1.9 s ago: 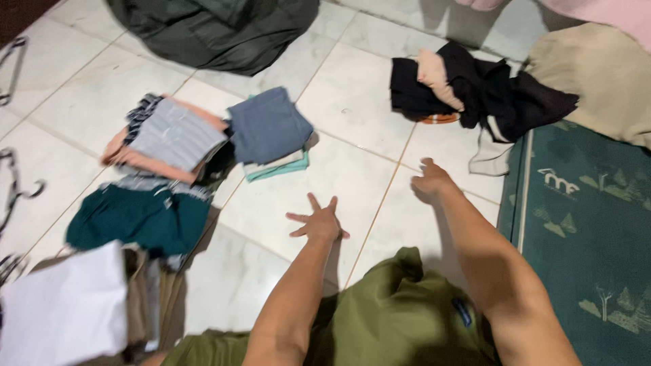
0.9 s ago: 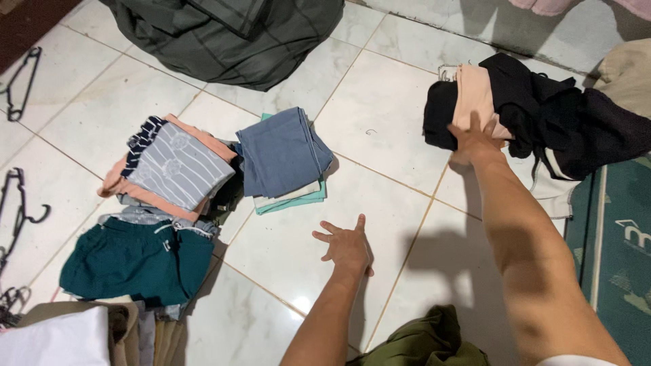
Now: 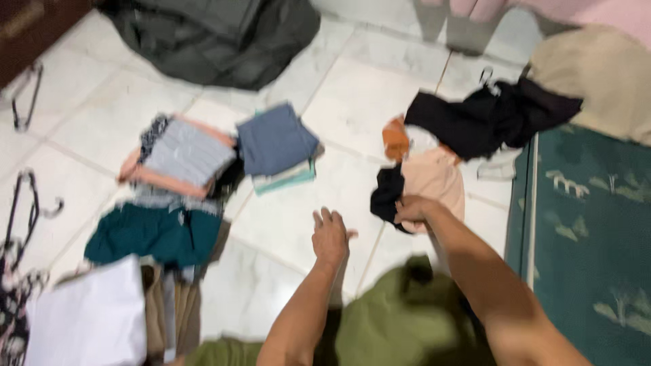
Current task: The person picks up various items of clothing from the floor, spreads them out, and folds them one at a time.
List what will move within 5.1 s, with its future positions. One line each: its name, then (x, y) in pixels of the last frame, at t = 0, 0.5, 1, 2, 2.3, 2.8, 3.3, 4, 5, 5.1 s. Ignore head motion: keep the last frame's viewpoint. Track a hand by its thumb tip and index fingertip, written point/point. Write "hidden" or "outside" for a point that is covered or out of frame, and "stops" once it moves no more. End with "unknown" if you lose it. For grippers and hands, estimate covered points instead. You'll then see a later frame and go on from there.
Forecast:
peach T-shirt: (433, 185) (445, 189) (287, 241) (285, 299) (289, 289) (297, 278) (298, 276) (336, 257) (339, 280) (341, 275)
small black garment: (388, 195) (402, 221) (402, 221) (452, 223) (478, 277) stops
orange garment with white stripes: (396, 139) (396, 139) (396, 139) (396, 139) (396, 139) (397, 142) (439, 175) (455, 192) stops
crumpled white garment: (420, 140) (420, 140) (420, 140) (420, 140) (420, 140) (420, 140) (479, 203) (497, 218) stops
left hand: (356, 234)/(335, 216) (281, 263)/(278, 261) (272, 237)/(295, 242) (259, 270)/(279, 262) (251, 274)/(268, 262) (260, 267)/(275, 256) (267, 261)/(281, 253) (245, 291)/(248, 290) (288, 308)/(281, 294) (279, 299)/(278, 288)
right hand: (398, 221)/(404, 216) (470, 189)/(481, 177) (363, 273)/(356, 262) (415, 210)/(440, 180) (377, 222)/(375, 193) (389, 191)/(387, 168) (390, 227)/(395, 205) (398, 231)/(400, 221) (377, 219)/(375, 213) (381, 220)/(382, 214)

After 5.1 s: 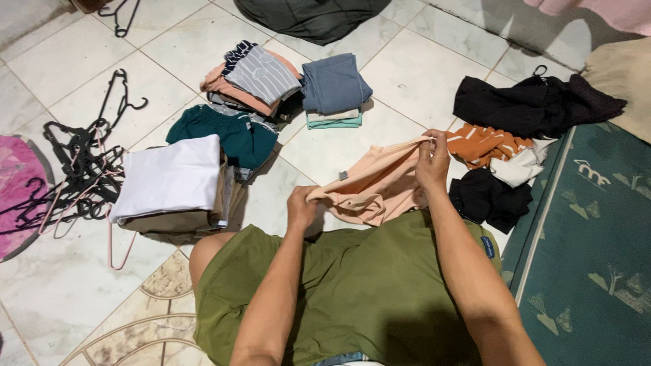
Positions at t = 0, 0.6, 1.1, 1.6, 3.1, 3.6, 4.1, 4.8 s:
peach T-shirt: (376, 185) (369, 187) (365, 186) (369, 183) (381, 120) (356, 182) (375, 173) (402, 166)
left hand: (318, 198)/(320, 189) (324, 192)/(312, 189) (304, 187)/(300, 177) (314, 187)/(305, 178) (406, 101)/(406, 77) (345, 203)/(342, 193) (341, 192)/(343, 183) (316, 185)/(318, 178)
right hand: (423, 141)/(425, 138) (396, 150)/(392, 165) (403, 143)/(397, 159) (406, 150)/(401, 146) (424, 143)/(401, 148) (386, 176)/(392, 177) (455, 136)/(440, 135) (492, 140)/(474, 134)

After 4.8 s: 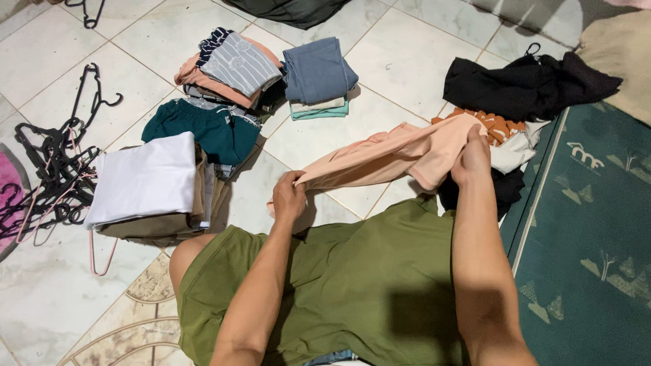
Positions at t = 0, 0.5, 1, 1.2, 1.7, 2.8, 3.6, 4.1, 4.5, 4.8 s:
peach T-shirt: (387, 158) (374, 171) (371, 173) (365, 172) (366, 168) (362, 166) (362, 165) (356, 165) (342, 76) (363, 19)
left hand: (298, 181)/(300, 173) (288, 189)/(276, 184) (294, 204)/(283, 209) (279, 190)/(273, 196) (269, 176)/(265, 167) (250, 185)/(256, 186) (263, 179)/(256, 177) (242, 161)/(235, 164) (198, 36)/(202, 32) (155, 3)/outside
right hand: (479, 125)/(461, 119) (465, 129)/(454, 124) (436, 143)/(430, 142) (445, 142)/(436, 140) (457, 129)/(450, 128) (454, 128)/(452, 121) (453, 128)/(445, 129) (438, 141)/(441, 144) outside outside

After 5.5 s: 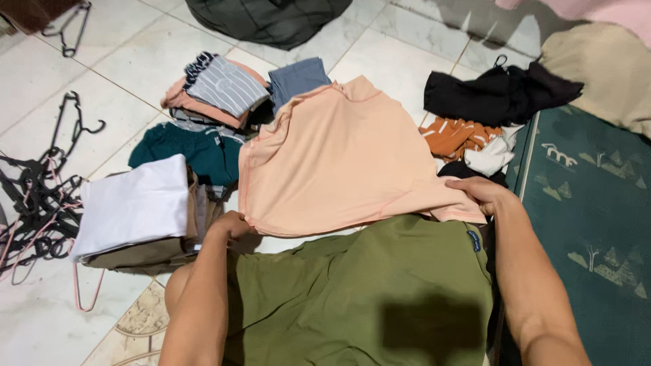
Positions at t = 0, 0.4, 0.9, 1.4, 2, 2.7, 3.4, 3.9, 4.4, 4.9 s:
peach T-shirt: (341, 163) (335, 135) (333, 137) (335, 141) (338, 167) (335, 164) (335, 167) (333, 169) (339, 165) (341, 162)
left hand: (255, 229)/(243, 223) (237, 171)/(243, 172) (256, 192)/(254, 191) (251, 195)/(248, 192) (251, 206)/(237, 208) (374, 180)/(378, 190) (380, 177)/(381, 180) (374, 193)/(374, 190) (379, 183)/(372, 180) (379, 181)/(376, 170)
right hand: (447, 184)/(444, 194) (458, 119)/(453, 118) (426, 158)/(431, 161) (433, 170)/(437, 164) (448, 194)/(457, 192) (388, 164)/(396, 173) (407, 178)/(410, 186) (407, 155)/(403, 151) (428, 156)/(430, 165) (435, 158)/(436, 161)

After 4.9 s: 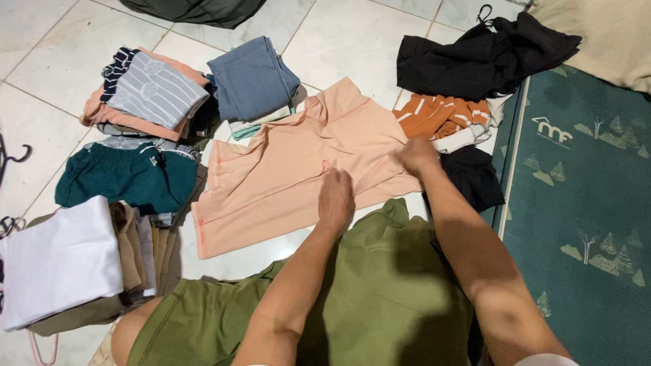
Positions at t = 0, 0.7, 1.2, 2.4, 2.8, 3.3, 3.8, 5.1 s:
peach T-shirt: (303, 171) (308, 177) (305, 177) (308, 178) (311, 187) (312, 187) (311, 186) (311, 215)
left hand: (347, 192)/(342, 179) (356, 221)/(367, 204) (353, 225)/(364, 211) (311, 221)/(294, 195) (263, 200)/(253, 191) (226, 189)/(215, 186) (213, 173)/(210, 159) (207, 236)/(216, 230)
right hand: (410, 152)/(411, 155) (409, 154)/(408, 147) (399, 170)/(399, 168) (395, 196)/(396, 155) (410, 196)/(409, 169) (391, 173)/(381, 161) (388, 117)/(392, 113) (395, 182)/(407, 168)

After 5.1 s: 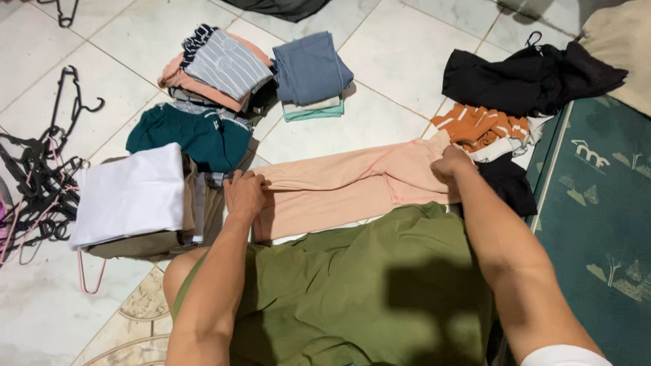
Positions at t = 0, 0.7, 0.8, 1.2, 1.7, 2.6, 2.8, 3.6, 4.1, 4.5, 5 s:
peach T-shirt: (351, 186) (353, 186) (352, 183) (356, 179) (356, 173) (353, 171) (357, 171) (355, 169) (355, 174) (356, 169) (357, 169)
left hand: (259, 189)/(266, 185) (265, 202)/(266, 195) (263, 209)/(263, 202) (262, 177)/(251, 179) (307, 178)/(312, 168) (350, 200)/(350, 174) (351, 199)/(350, 172) (346, 202)/(352, 173) (346, 200)/(351, 176) (348, 203)/(353, 174) (347, 205)/(351, 175)
right hand: (432, 168)/(445, 157) (445, 180)/(433, 180) (438, 189)/(428, 187) (444, 156)/(458, 158) (391, 169)/(396, 147) (393, 120)/(397, 114) (381, 139)/(387, 135) (396, 80)/(394, 84) (348, 143)/(357, 138) (360, 115)/(362, 119) (406, 103)/(408, 84)

